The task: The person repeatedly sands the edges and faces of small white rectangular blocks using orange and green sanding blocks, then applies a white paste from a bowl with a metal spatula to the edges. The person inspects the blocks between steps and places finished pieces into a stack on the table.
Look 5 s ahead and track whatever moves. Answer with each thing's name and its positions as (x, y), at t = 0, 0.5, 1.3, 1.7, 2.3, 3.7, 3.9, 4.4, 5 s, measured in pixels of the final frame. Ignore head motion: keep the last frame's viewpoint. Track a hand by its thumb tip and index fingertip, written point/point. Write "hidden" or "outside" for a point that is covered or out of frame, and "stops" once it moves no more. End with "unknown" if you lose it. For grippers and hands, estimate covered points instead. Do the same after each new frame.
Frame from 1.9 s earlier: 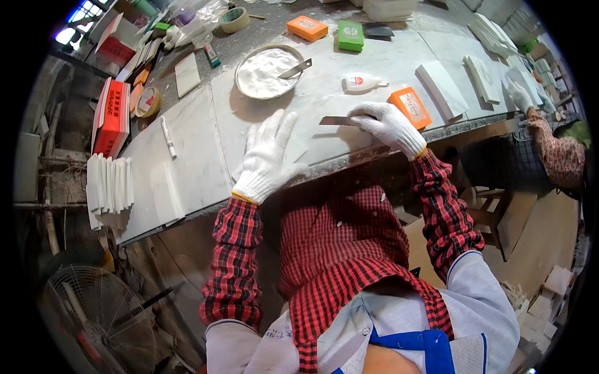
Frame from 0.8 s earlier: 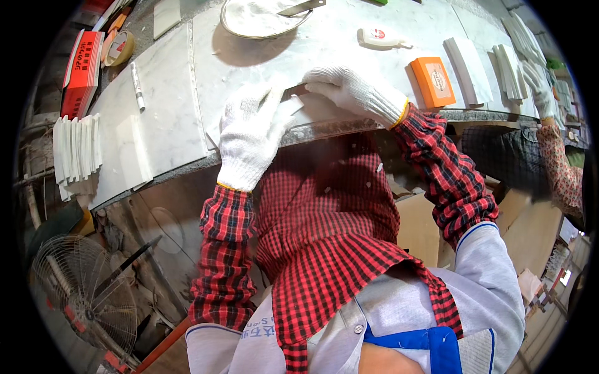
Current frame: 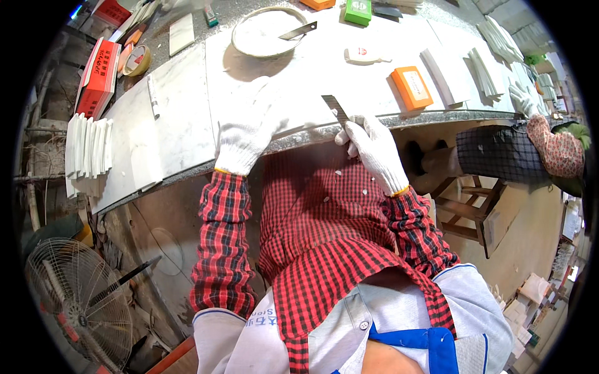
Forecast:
white marble tile: (267, 117) (260, 125) (265, 123) (265, 126) (271, 133) (294, 109) (291, 106) (303, 112) (299, 113)
flat metal scraper blade: (335, 109) (343, 101) (286, 105) (304, 131) (339, 134) (364, 140) (377, 142) (374, 119) (338, 103)
left hand: (282, 112)/(275, 84) (316, 185)/(316, 160) (282, 137)/(267, 95) (293, 142)/(275, 98) (288, 151)/(285, 105) (308, 125)/(288, 78) (311, 123)/(292, 79) (318, 130)/(301, 83) (323, 120)/(304, 92)
right hand: (348, 124)/(342, 126) (361, 114)/(355, 111) (317, 121)/(301, 110) (328, 135)/(315, 124) (349, 144)/(338, 144) (359, 152)/(361, 148) (371, 151)/(370, 150) (361, 134)/(365, 136) (335, 139)/(340, 102)

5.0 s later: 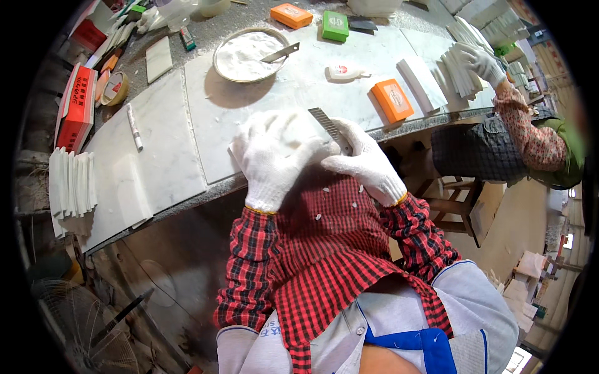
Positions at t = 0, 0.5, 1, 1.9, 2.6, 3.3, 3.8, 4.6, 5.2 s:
white marble tile: (285, 136) (265, 144) (265, 144) (265, 144) (265, 144) (265, 144) (265, 144) (280, 138) (383, 147)
flat metal scraper blade: (326, 124) (259, 121) (264, 136) (339, 128) (332, 133) (294, 141) (343, 98) (260, 77) hidden
flat metal scraper blade: (280, 52) (280, 52) (282, 58) (335, 110) (343, 112) (283, 56) stops
orange sanding block: (392, 100) (392, 100) (392, 100) (392, 100) (392, 100) (392, 100) (392, 100) (386, 93) (408, 172)
left hand: (312, 142)/(291, 116) (274, 136)/(280, 127) (273, 157)/(280, 150) (334, 148)/(332, 158) (325, 154)/(328, 163) (308, 159)/(312, 152) (341, 181)/(341, 154) (285, 169)/(289, 119) (373, 165)/(394, 129)
right hand: (327, 160)/(326, 122) (318, 142)/(315, 89) (301, 52)/(305, 53) (356, 133)/(350, 130) (364, 133)/(357, 134) (318, 74)/(319, 62) (356, 113)/(356, 109) (374, 96)/(387, 75) (431, 163)/(411, 154)

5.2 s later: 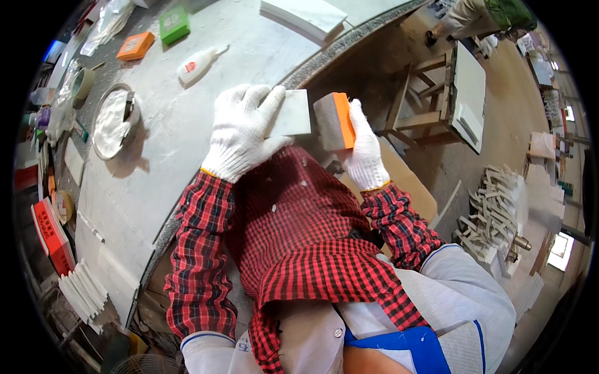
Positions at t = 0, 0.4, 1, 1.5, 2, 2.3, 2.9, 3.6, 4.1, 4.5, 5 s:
white marble tile: (284, 113) (285, 112) (287, 114) (287, 114) (287, 111) (287, 114) (284, 105) (190, 164) (214, 196) (188, 188) (187, 181)
orange sanding block: (335, 122) (327, 143) (316, 104) (317, 106) (340, 119) (323, 122) (339, 117) (279, 50) stops
left hand: (282, 139)/(280, 89) (290, 137)/(284, 85) (288, 136)/(281, 84) (286, 136)/(282, 85) (287, 140)/(281, 85) (288, 143)/(283, 86) (288, 133)/(274, 75) (232, 167)/(150, 149) (210, 195)/(208, 184) (176, 196)/(186, 180) (184, 197)/(185, 179)
right hand: (356, 99)/(330, 97) (328, 126)/(329, 110) (310, 106)/(324, 83) (308, 115)/(322, 87) (334, 110)/(344, 93) (328, 111)/(328, 97) (332, 112)/(339, 95) (185, 156)/(186, 124) (166, 148)/(176, 158) (232, 136)/(221, 159) (238, 162)/(230, 185)

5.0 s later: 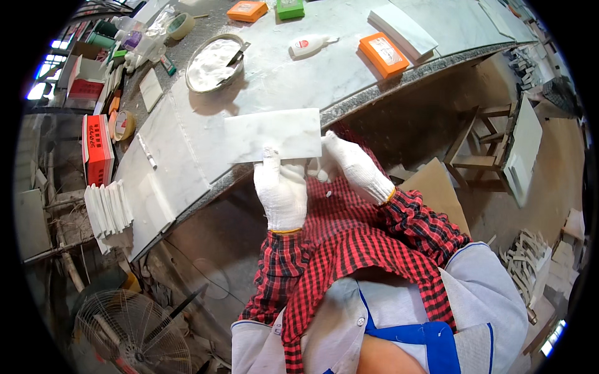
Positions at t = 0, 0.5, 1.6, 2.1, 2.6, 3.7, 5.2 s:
white marble tile: (273, 136) (275, 136) (272, 122) (271, 122) (279, 123) (337, 115) (396, 74)
left hand: (267, 147)/(270, 134) (284, 151)/(276, 130) (267, 156)/(269, 127) (295, 155)/(292, 136) (305, 154)/(308, 145) (302, 163)/(277, 131) (157, 195)/(143, 190)
right hand: (326, 134)/(309, 154) (326, 162)/(328, 120) (310, 104)/(293, 97) (311, 91)/(290, 91) (320, 85)/(293, 92) (386, 81)/(316, 79) (433, 83)/(417, 74)

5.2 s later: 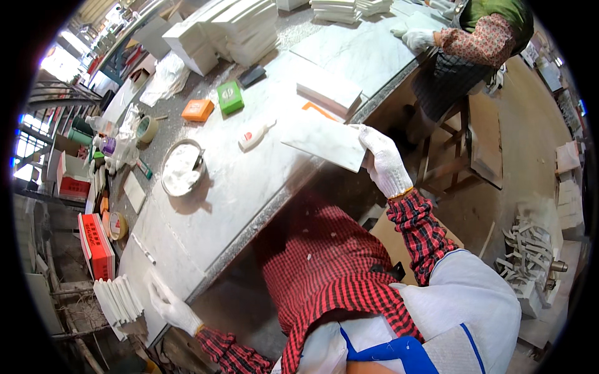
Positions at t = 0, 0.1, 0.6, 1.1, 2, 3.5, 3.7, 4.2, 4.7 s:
white marble tile: (328, 140) (330, 133) (335, 122) (331, 87) (326, 85) (324, 92) stops
white marble tile: (157, 288) (157, 288) (157, 288) (150, 277) (152, 281) (239, 239) (232, 239) (237, 241) (237, 244)
left hand: (162, 285)/(149, 282) (163, 288)/(150, 287) (170, 289)/(156, 288) (169, 293)/(157, 291) (168, 293)/(151, 297) (244, 253)/(239, 235) (239, 252)/(233, 235) (251, 255)/(240, 239) (256, 257)/(237, 241)
right hand: (363, 132)/(348, 129) (368, 128)/(354, 125) (372, 118)/(358, 116) (362, 87)/(355, 85) (342, 106)/(344, 73) (280, 245)/(275, 246) (277, 265)/(267, 250) (269, 221)/(271, 200) (289, 224)/(278, 220)

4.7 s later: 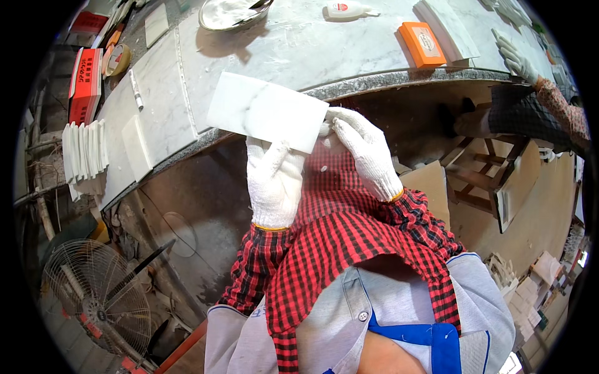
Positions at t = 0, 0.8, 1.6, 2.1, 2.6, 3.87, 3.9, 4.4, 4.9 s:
white marble tile: (268, 112) (281, 124) (293, 131) (286, 140) (292, 134) (309, 141) (310, 139) (316, 125) (430, 58)
left hand: (281, 140)/(262, 111) (282, 138)/(278, 111) (312, 146)/(287, 117) (216, 139)/(252, 104) (227, 127)/(255, 94) (222, 113)/(260, 99) (224, 113)/(263, 100) (242, 101)/(268, 94) (151, 128)/(144, 119)
right hand: (339, 122)/(326, 110) (320, 167)/(338, 90) (319, 179)/(320, 118) (321, 174)/(322, 125) (322, 173)/(325, 120) (347, 164)/(312, 152) (353, 157)/(311, 152) (378, 113)/(316, 122) (439, 106)/(465, 72)

